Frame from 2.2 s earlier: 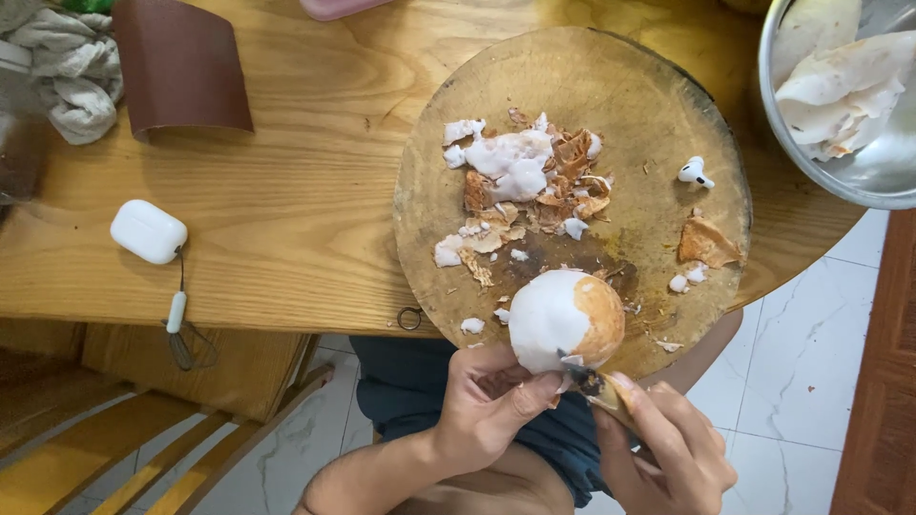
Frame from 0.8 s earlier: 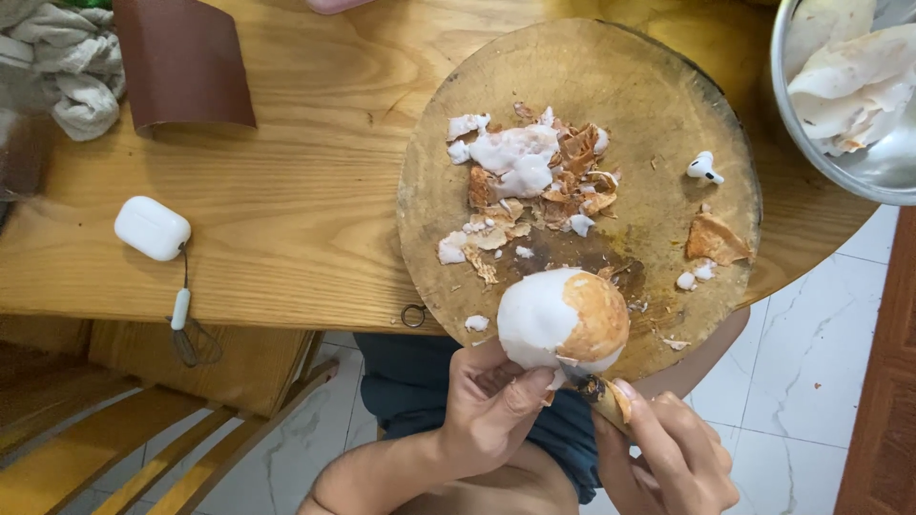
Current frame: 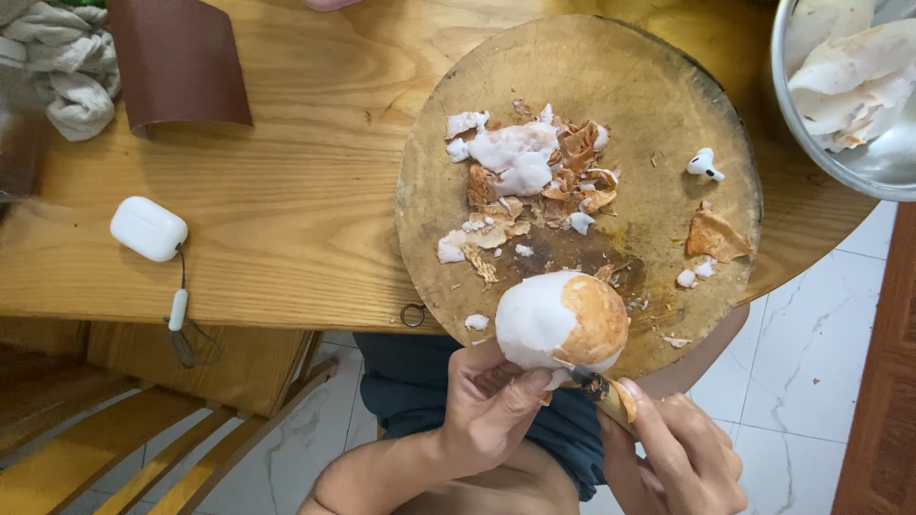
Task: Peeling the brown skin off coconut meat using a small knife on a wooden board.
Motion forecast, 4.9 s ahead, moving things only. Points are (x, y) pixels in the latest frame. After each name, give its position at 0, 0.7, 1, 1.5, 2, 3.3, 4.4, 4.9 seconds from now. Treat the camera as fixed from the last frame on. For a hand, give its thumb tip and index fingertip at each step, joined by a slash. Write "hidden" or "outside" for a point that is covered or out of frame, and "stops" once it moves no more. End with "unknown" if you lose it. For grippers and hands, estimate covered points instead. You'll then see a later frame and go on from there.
partly peeled coconut meat piece: (561, 323) (556, 324) (554, 325) (547, 330) (546, 331) (549, 340) (552, 355) (554, 367)
small wooden-handled knife: (604, 393) (606, 395) (603, 400) (599, 404) (598, 403) (603, 412) (610, 421) (609, 429)
left hand: (547, 377)/(557, 345) (543, 381)/(553, 352) (540, 384)/(549, 356) (543, 388)/(542, 375) (535, 388)/(538, 369) (510, 376)/(503, 333) (508, 382)/(513, 364) (507, 385)/(519, 376)
right hand: (606, 399)/(633, 394) (606, 400)/(633, 395) (605, 405)/(630, 398) (602, 415)/(629, 400) (600, 414)/(633, 400) (610, 428)/(628, 399) (619, 438)/(644, 414) (619, 443)/(634, 415)

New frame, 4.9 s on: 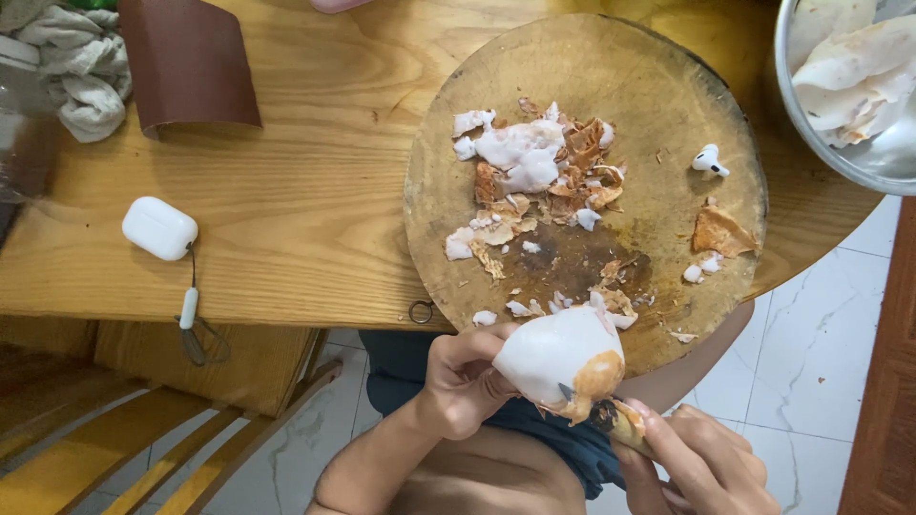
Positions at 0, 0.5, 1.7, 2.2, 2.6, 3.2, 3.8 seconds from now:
partly peeled coconut meat piece: (561, 359) (558, 358) (556, 360) (550, 363) (541, 363) stops
left hand: (515, 377)/(526, 368) (513, 379)/(514, 358) (501, 383)/(517, 390) (494, 418)/(508, 406) (491, 421)/(501, 405) (484, 410)/(496, 396) (482, 386)/(497, 388)

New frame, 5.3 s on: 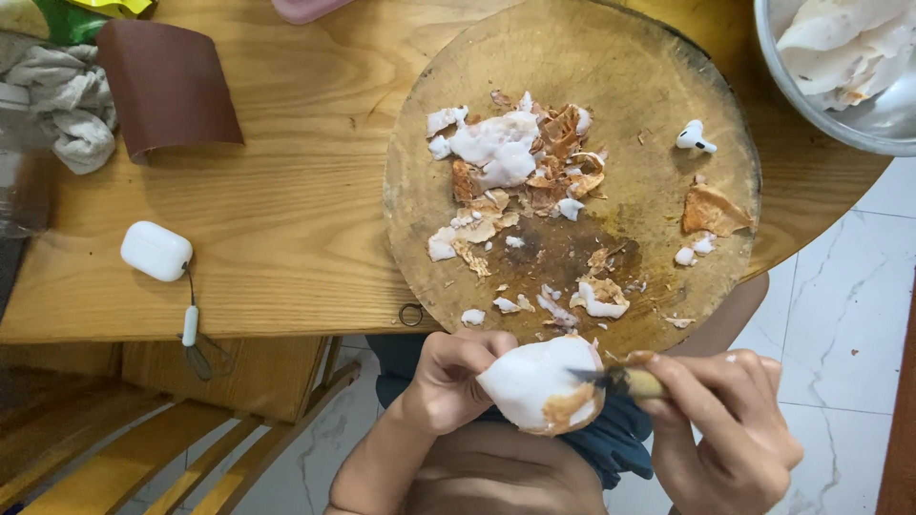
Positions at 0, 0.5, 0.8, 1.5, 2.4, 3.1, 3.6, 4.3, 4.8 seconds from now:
partly peeled coconut meat piece: (542, 383) (534, 324) (540, 308) (516, 294) (520, 303) (514, 306) (510, 307) (509, 314) (513, 326)
small wooden-handled knife: (630, 381) (653, 411) (662, 288) (658, 292) (563, 366) (557, 373) (558, 376) (567, 377) (584, 382)
left hand: (500, 387)/(510, 389) (503, 363)/(499, 360) (508, 349)/(518, 328) (478, 337)/(463, 284) (492, 347)/(477, 320) (488, 354)/(468, 320) (481, 357)/(466, 323) (484, 366)/(463, 332) (495, 380)/(466, 358)
right hand: (649, 390)/(653, 358) (665, 438)/(640, 388) (660, 311)/(647, 298) (670, 313)/(670, 290) (573, 372)/(588, 360) (562, 380)/(579, 361) (562, 380)/(582, 367) (568, 390)/(591, 369) (584, 392)/(607, 373)

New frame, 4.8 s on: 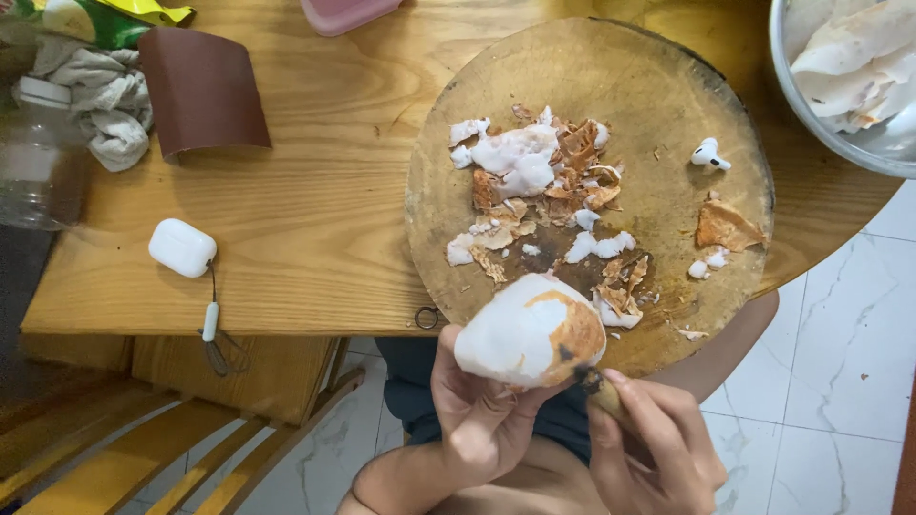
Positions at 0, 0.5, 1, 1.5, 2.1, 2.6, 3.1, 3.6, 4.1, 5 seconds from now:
partly peeled coconut meat piece: (530, 332) (527, 326) (533, 331) (533, 337) (527, 341) (538, 357) (533, 334) stops
small wooden-handled knife: (600, 389) (581, 406) (586, 400) (597, 401) (606, 398) (633, 367) (602, 409) (592, 408) (583, 403) (581, 402)
left hand: (511, 384)/(482, 362) (506, 381)/(477, 366) (507, 385)/(480, 357) (509, 386)/(482, 362) (500, 389)/(477, 377) (508, 404)/(485, 393) (512, 382)/(475, 340) (505, 376)/(462, 313) (500, 372)/(462, 314) (500, 370)/(474, 309)
right hand: (599, 399)/(623, 381) (586, 417)/(606, 391) (588, 402)/(608, 385) (597, 406)/(619, 387) (608, 411)/(622, 386) (635, 382)/(651, 352) (606, 418)/(624, 398) (596, 408)/(617, 396) (586, 405)/(608, 395) (583, 407)/(604, 394)

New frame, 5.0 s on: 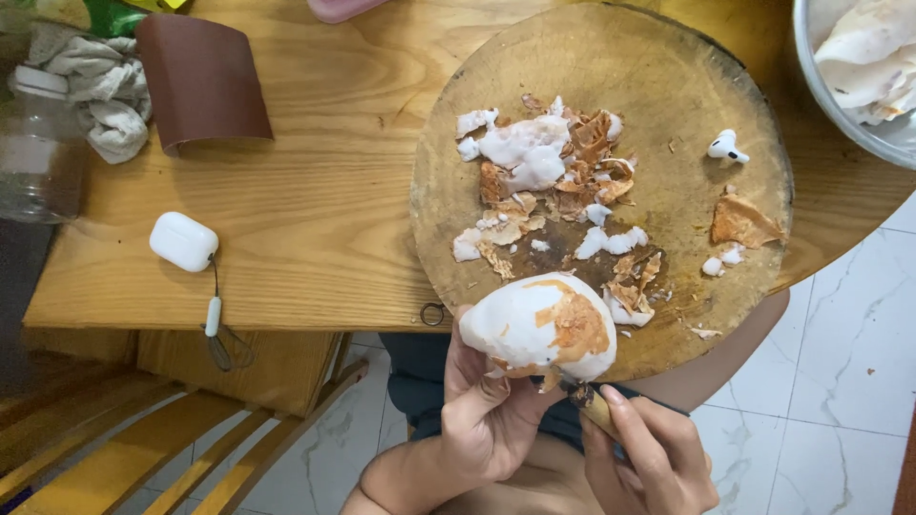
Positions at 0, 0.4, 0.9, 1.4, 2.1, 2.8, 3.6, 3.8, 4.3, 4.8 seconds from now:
partly peeled coconut meat piece: (538, 328) (537, 329) (536, 333) (540, 334) (554, 341) (555, 344) (557, 349) (558, 349) (556, 343) (543, 341)
small wooden-handled knife: (590, 403) (597, 403) (608, 407) (610, 412) (635, 404) (634, 402) (644, 401) (642, 402) (638, 399) (618, 399)
left hand: (507, 370)/(480, 306) (509, 376)/(484, 306) (508, 386)/(479, 325) (507, 388)/(480, 312) (513, 383)/(513, 316) (520, 385)/(511, 321) (521, 386)/(517, 323) (517, 389)/(526, 320) (518, 379)/(522, 310) (536, 394)/(529, 339)
right hand: (592, 408)/(614, 397) (595, 412)/(621, 396) (609, 411)/(630, 397) (618, 417)/(635, 401) (642, 397)/(666, 388) (642, 405)/(662, 383) (661, 408)/(673, 380) (649, 408)/(667, 382) (647, 404)/(660, 381) (624, 404)/(642, 377)

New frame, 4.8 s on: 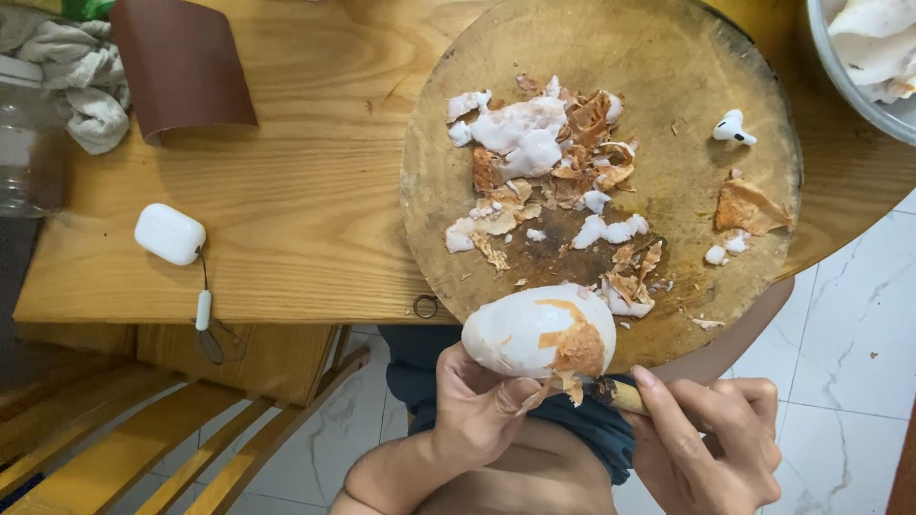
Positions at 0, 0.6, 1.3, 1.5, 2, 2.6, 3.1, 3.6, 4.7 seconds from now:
small wooden-handled knife: (617, 393) (602, 394) (601, 389) (621, 377) (603, 401) (602, 406) (597, 399) (609, 398) (634, 404)
left hand: (532, 388)/(525, 331) (538, 387)/(511, 332) (530, 383)/(506, 328) (527, 375)/(505, 327) (519, 372)/(506, 326) (512, 368)/(505, 325) (513, 375)/(499, 320) (517, 381)/(499, 322) (522, 367)/(522, 322)
right hand: (623, 399)/(642, 371) (607, 397)/(629, 373) (606, 396)/(628, 373) (629, 380)/(641, 365) (613, 401)/(632, 384) (612, 410)/(630, 386) (608, 396)/(625, 382) (619, 401)/(638, 380) (657, 398)/(659, 385)

